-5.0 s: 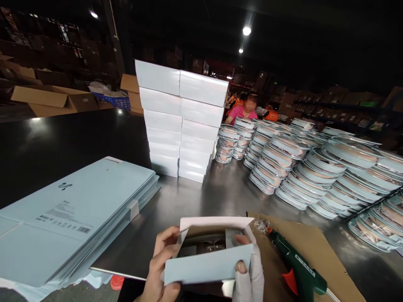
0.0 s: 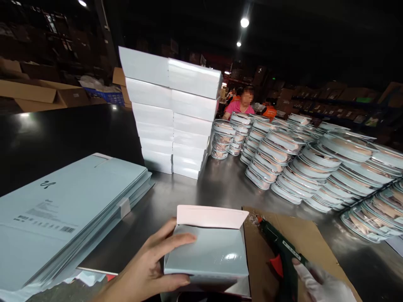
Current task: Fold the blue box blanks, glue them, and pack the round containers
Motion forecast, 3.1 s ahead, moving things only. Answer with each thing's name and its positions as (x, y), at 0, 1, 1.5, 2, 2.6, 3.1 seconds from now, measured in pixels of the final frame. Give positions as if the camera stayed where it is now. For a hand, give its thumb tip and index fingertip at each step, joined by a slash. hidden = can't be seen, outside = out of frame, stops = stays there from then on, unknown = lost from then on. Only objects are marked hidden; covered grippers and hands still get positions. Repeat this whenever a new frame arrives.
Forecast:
light blue cardboard box: (208, 253) (206, 258) (212, 241) (208, 250) (208, 252) (204, 231)
left hand: (181, 279)/(185, 239) (176, 293)/(186, 219) (172, 208)/(196, 191) outside/(197, 238) (191, 269)/(208, 264) (163, 214)/(156, 195)

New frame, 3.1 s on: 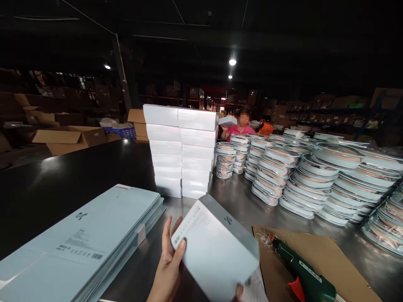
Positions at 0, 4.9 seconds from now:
light blue cardboard box: (215, 250) (200, 188)
left hand: (177, 237)/(169, 219) outside/(200, 289)

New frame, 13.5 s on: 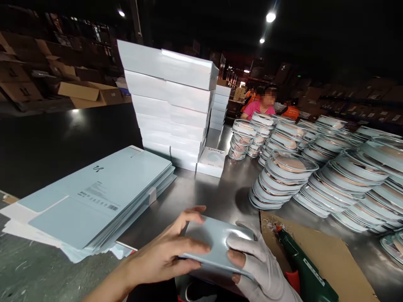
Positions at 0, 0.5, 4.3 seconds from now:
light blue cardboard box: (217, 247) (231, 225) (218, 155)
green hot glue gun: (302, 268) (302, 268) (314, 298)
left hand: (199, 261)/(210, 255) (192, 214)/(191, 196) (198, 289)/(208, 257)
right hand: (238, 273)/(228, 252) (241, 231)/(242, 211) (281, 299)/(272, 263)

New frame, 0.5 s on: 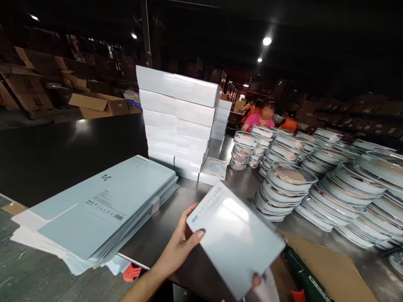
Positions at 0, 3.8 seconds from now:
light blue cardboard box: (234, 237) (221, 167)
green hot glue gun: (305, 279) outside
left hand: (196, 226)/(195, 207) outside/(211, 272)
right hand: (244, 244)/(244, 223) outside/(277, 281)

